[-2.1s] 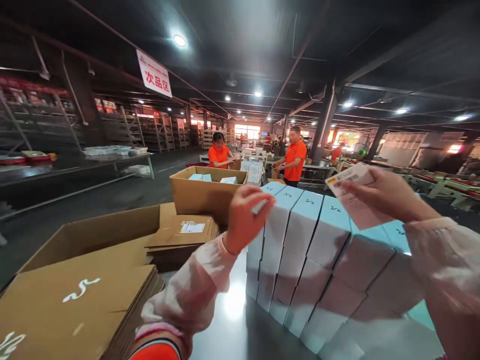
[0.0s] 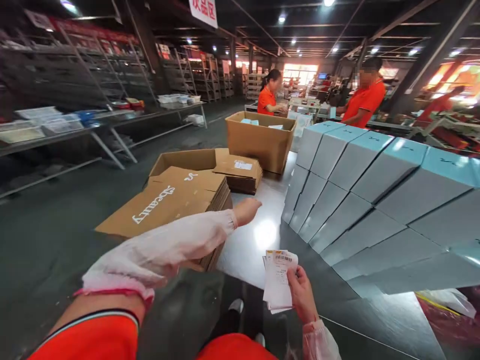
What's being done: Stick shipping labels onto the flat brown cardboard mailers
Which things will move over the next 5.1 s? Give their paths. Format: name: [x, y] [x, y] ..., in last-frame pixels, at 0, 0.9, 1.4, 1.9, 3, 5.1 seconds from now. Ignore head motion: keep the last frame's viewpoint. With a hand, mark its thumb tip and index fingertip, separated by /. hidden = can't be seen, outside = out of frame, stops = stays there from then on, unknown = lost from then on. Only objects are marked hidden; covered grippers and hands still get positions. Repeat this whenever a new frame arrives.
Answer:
strip of white shipping labels: [280, 280] [210, 301] [128, 329] [121, 313] outside [98, 273]
right hand: [288, 268]/[287, 267] [216, 313]/[220, 308] unknown

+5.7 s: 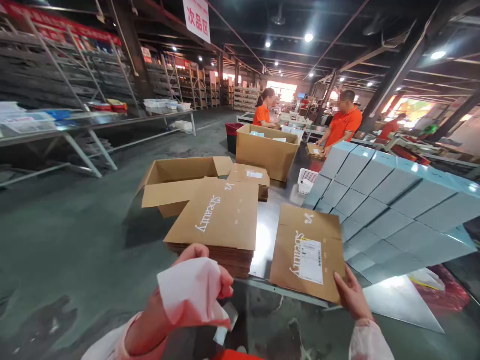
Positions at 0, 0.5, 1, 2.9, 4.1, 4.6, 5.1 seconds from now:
strip of white shipping labels: [193, 293] [204, 289] [200, 297] [208, 257] [205, 286] [192, 256] [216, 258]
flat brown cardboard mailer: [309, 252] [289, 266] [289, 266] hidden hidden hidden hidden
flat brown cardboard mailer: [217, 213] [217, 213] [217, 213] hidden [258, 281] [258, 281] hidden
flat brown cardboard mailer: hidden hidden hidden [201, 214] [201, 214] [220, 213] [237, 226]
left hand: [206, 269]/[205, 265] [169, 235]/[161, 221] [205, 296]/[212, 298] [208, 262]/[216, 248] [187, 317]/[203, 311] [198, 210]/[200, 211] [219, 264]/[225, 247]
right hand: [332, 266]/[337, 256] [224, 311]/[227, 294] [207, 299]/[209, 292] unknown

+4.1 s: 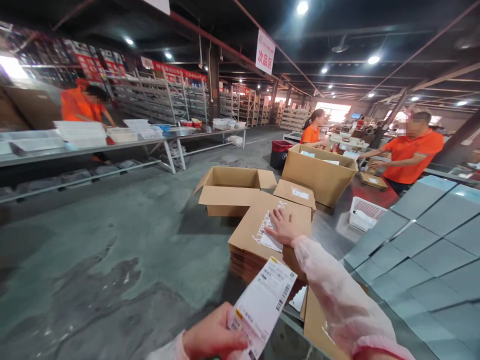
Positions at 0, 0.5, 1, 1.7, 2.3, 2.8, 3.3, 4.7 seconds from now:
strip of white shipping labels: [263, 305] [245, 266] [282, 280] [266, 310] [240, 282] [251, 256] [291, 306] [245, 272]
flat brown cardboard mailer: [270, 228] [278, 232] [299, 252] [354, 306] [354, 306] [354, 306] hidden hidden
flat brown cardboard mailer: hidden hidden [278, 231] [278, 231] [278, 231] [291, 238] [361, 314] [361, 314]
left hand: [249, 332]/[257, 332] [257, 223]/[256, 224] [287, 289]/[288, 271] [273, 271]/[260, 286] [239, 291]/[245, 294] [260, 219]/[261, 227] [289, 307]/[290, 293] [249, 258]/[251, 259]
right hand: [266, 229]/[270, 213] [299, 254]/[304, 249] unknown

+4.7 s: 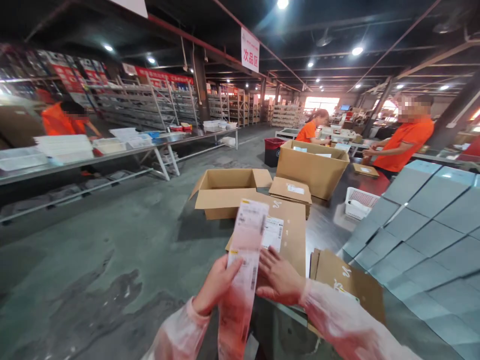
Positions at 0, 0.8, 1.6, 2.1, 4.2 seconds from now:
strip of white shipping labels: [242, 272] [281, 284] [256, 307] [249, 303] [303, 298]
flat brown cardboard mailer: [276, 230] [363, 291] [346, 296] [346, 296] hidden
left hand: [245, 258]/[249, 258] [282, 281]/[281, 276] [268, 267]/[267, 271] [262, 261]/[264, 267] [295, 310]/[300, 293]
right hand: [259, 277]/[252, 256] [395, 314]/[404, 298] [264, 264]/[264, 263] [261, 261]/[260, 262] [310, 299]/[307, 293]

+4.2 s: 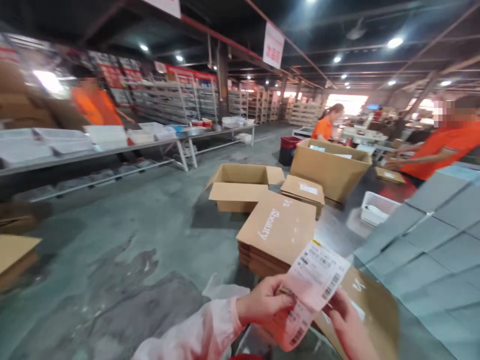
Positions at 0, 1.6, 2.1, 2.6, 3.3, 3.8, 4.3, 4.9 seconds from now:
strip of white shipping labels: [307, 290] [242, 266] [263, 241] [305, 309] [269, 281] [243, 274] [261, 242] [293, 314]
flat brown cardboard mailer: [277, 227] [277, 227] [300, 229] [364, 308] [364, 308] [364, 308] [364, 308] hidden
flat brown cardboard mailer: hidden hidden hidden [279, 225] [279, 225] [279, 225] [294, 230] [361, 310]
left hand: [299, 299]/[305, 286] [244, 268]/[249, 277] [270, 215]/[272, 220] [300, 296]/[302, 292] [278, 276]/[279, 271] [246, 273]/[252, 275] [267, 217]/[268, 221] [293, 290]/[293, 281]
right hand: [315, 294]/[312, 289] [261, 252]/[263, 232] [324, 259]/[326, 249] [316, 314]/[309, 287] [282, 237]/[284, 239] [261, 246]/[265, 227] unknown

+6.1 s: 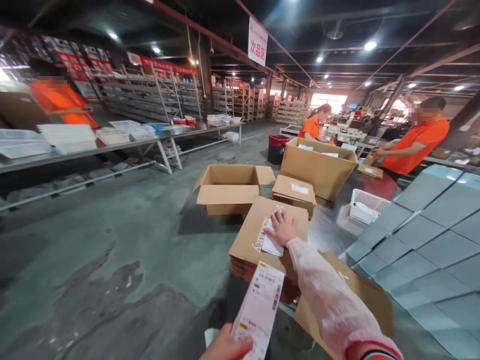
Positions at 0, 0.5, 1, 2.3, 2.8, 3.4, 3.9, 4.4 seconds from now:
strip of white shipping labels: [257, 310] [251, 263] [299, 290] [265, 284] [245, 282] [266, 256] [304, 323] [271, 313]
flat brown cardboard mailer: [270, 235] [280, 236] [356, 320] [348, 298] [348, 298] [348, 298] hidden hidden
flat brown cardboard mailer: hidden hidden [271, 235] [271, 235] [271, 235] [308, 246] [364, 333] [364, 333]
left hand: [253, 336]/[258, 337] [260, 226]/[258, 230] [302, 301]/[299, 293] [274, 284]/[271, 283] [250, 280]/[253, 283] [275, 232]/[276, 240] [306, 322]/[305, 302] [277, 283]/[267, 297]
right hand: [265, 229]/[272, 213] [300, 259]/[302, 248] [377, 339]/[387, 326] [278, 240]/[281, 241] [258, 272]/[255, 248] [351, 291]/[359, 276] [311, 326]/[301, 305] [281, 281]/[277, 279]

